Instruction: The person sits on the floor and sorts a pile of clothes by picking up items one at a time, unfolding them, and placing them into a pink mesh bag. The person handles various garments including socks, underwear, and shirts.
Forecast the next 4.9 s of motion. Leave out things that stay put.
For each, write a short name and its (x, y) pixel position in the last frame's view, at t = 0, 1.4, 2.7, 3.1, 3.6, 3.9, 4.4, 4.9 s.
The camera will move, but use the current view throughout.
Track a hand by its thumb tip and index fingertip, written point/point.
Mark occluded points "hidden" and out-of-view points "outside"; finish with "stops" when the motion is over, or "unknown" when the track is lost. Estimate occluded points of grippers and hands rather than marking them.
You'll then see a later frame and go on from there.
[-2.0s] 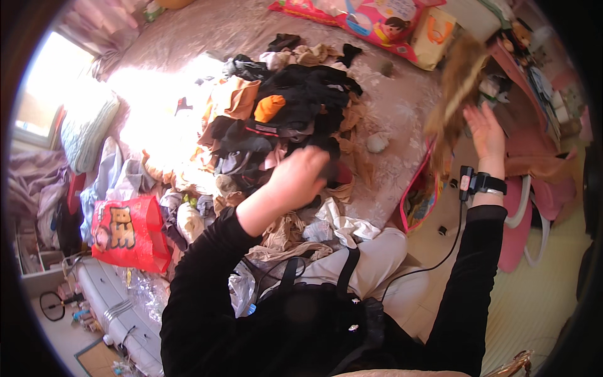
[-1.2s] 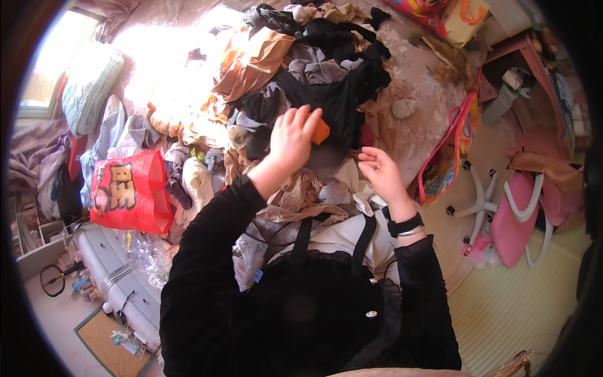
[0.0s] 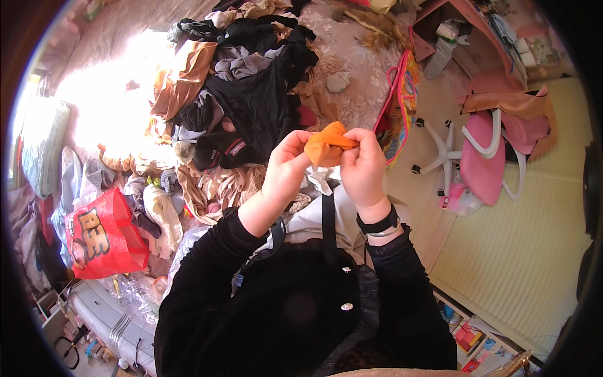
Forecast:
pair of orange socks: (328, 144) (346, 134) (325, 132) (315, 142) (418, 152) (360, 157) (297, 132) (296, 126)
left hand: (317, 147)/(319, 137) (296, 118)/(295, 96) (255, 86)/(276, 88) (257, 86)/(281, 81) (322, 127)/(326, 125) (356, 167)/(367, 147) (264, 104)/(294, 87) (266, 111)/(294, 93)
right hand: (348, 148)/(348, 136) (436, 164)/(432, 146) (385, 197)/(388, 185) (372, 216)/(369, 208) (449, 153)/(437, 136) (351, 190)/(372, 142) (331, 215)/(320, 204) (323, 164)/(338, 125)

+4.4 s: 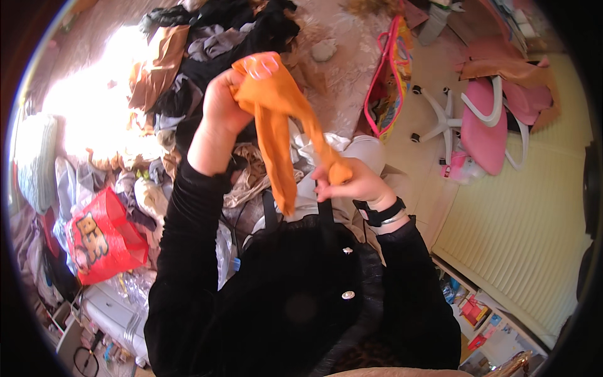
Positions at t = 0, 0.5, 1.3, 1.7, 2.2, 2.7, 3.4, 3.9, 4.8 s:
pair of orange socks: (275, 104) (274, 100) (304, 110) (320, 107) (342, 131) (284, 123) (97, 46) stops
beige tights: (158, 66) (158, 66) (158, 66) (158, 66) (158, 66) (158, 66) (163, 46) (361, 104) (386, 29)
black tights: hidden hidden hidden hidden hidden hidden hidden (341, 65) (305, 88)
left hand: (239, 79)/(270, 57) (242, 86)/(270, 64) (303, 117)/(302, 79) (301, 100)/(313, 94) (338, 122)/(353, 128) (235, 101)/(249, 105) (166, 60)/(167, 57) (319, 129)/(323, 89) outside
right hand: (323, 191)/(311, 180) (311, 136)/(323, 93) (320, 133)/(336, 106) (338, 116)/(333, 111) (363, 120)/(345, 115) (296, 138)/(290, 119) (315, 128)/(311, 119) (488, 112)/(466, 86) (574, 125)/(562, 102)

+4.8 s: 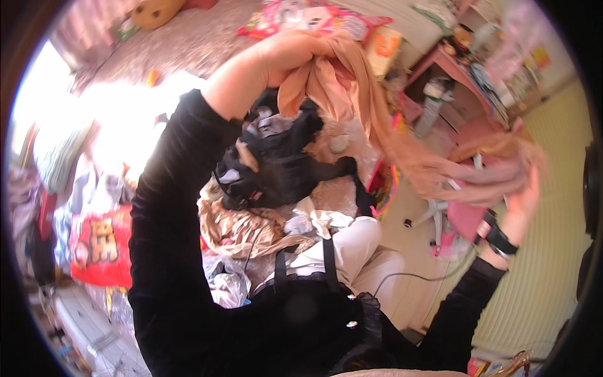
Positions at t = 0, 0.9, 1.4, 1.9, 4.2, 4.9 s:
beige tights: (386, 132) (438, 157) (384, 183) (426, 209) hidden hidden
pink-trimmed printed bag: (384, 181) (384, 181) (403, 149) (414, 171) (414, 160) (411, 180)
black tights: (316, 172) (316, 172) (316, 172) (316, 172) (444, 120) (451, 182)
left hand: (334, 51)/(348, 60) (358, 204)/(359, 197) (384, 184)/(390, 184) (365, 190)/(370, 173) unknown
right hand: (532, 165)/(521, 152) (448, 144)/(449, 141) (384, 183)/(383, 176) (430, 201)/(432, 199) (457, 146)/(451, 135) (474, 179)/(475, 169)

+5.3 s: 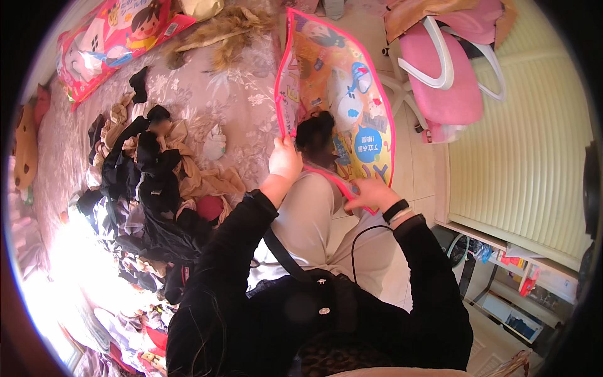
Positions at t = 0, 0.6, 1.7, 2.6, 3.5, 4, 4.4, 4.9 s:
pink-trimmed printed bag: (334, 108) (363, 136) (325, 185) stops
black tights: hidden hidden (153, 177) outside (453, 54) (401, 90) (359, 120) (316, 153)
black tights: hidden hidden hidden hidden (167, 145) (82, 227) (122, 151) (134, 143)
left hand: (293, 154)/(286, 138) (307, 160)/(299, 154) (93, 185)/(107, 179) (86, 129)/(102, 99) (107, 164)/(110, 159) unknown
right hand: (350, 199)/(355, 178) (379, 221)/(382, 222) (197, 254)/(180, 224) unknown

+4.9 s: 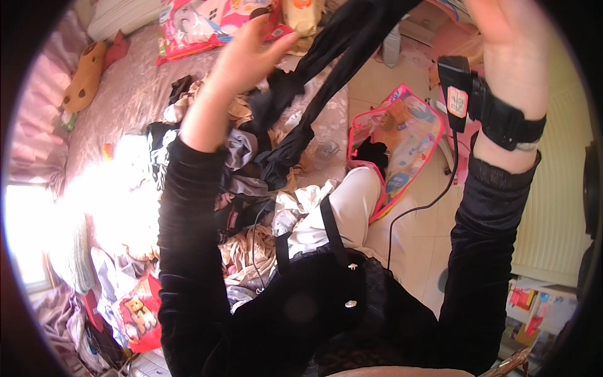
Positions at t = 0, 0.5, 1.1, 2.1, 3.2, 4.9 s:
black tights: (344, 47) (393, 63) (446, 72) (388, 36) (325, 86) hidden
grey tights: (241, 149) (241, 149) (241, 149) (241, 149) (241, 149) (247, 49)
left hand: (289, 42)/(268, 23) (315, 66)/(324, 59) (296, 172)/(297, 135) (296, 121)/(306, 99) (117, 33)/(128, 22) unknown

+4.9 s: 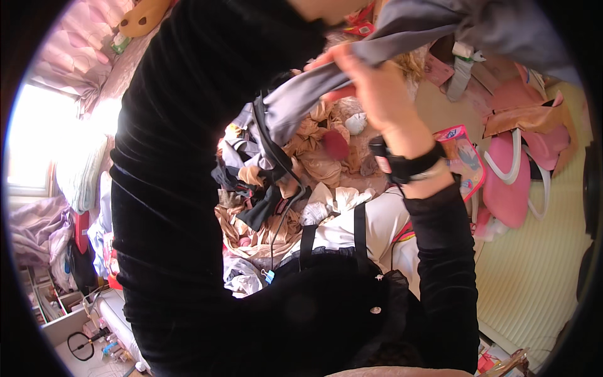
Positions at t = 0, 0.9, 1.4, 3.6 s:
grey tights: (386, 42) (480, 87) (512, 123) (490, 152)

